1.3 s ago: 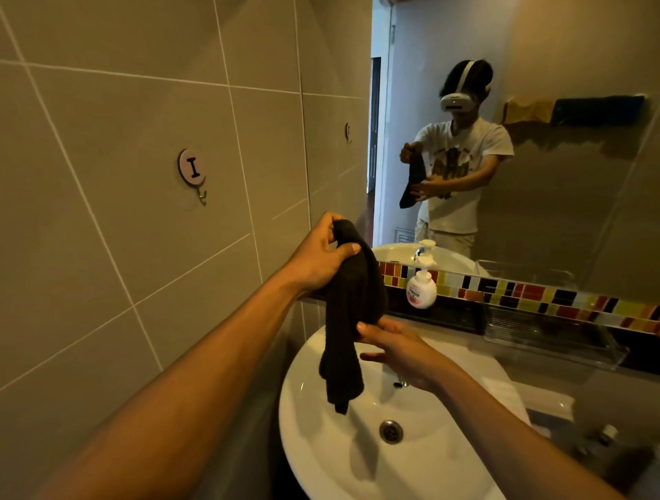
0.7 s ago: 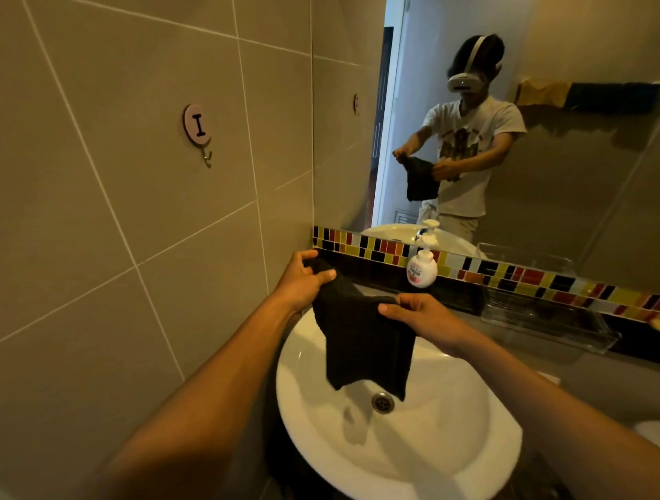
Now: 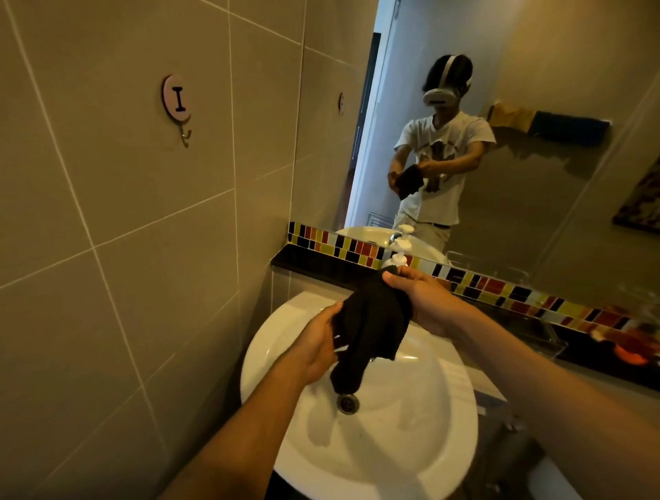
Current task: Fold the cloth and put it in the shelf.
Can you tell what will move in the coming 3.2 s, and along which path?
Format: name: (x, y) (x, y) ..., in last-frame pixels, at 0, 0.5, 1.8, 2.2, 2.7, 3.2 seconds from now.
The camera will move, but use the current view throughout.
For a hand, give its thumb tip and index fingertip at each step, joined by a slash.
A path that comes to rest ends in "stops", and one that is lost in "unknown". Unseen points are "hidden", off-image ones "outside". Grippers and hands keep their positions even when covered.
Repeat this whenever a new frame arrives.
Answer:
black cloth: (371, 324) (381, 336) (520, 305) (507, 272) (485, 301) (485, 295)
left hand: (341, 306)/(354, 311) (366, 291)/(362, 279) (496, 272)/(493, 276) (487, 258)/(488, 258) (471, 289)/(467, 290) (472, 295)/(468, 298)
right hand: (382, 277)/(379, 270) (417, 308)/(421, 295) (554, 293)/(554, 302) (532, 270)/(524, 267) (496, 300)/(490, 302) (494, 302)/(492, 307)

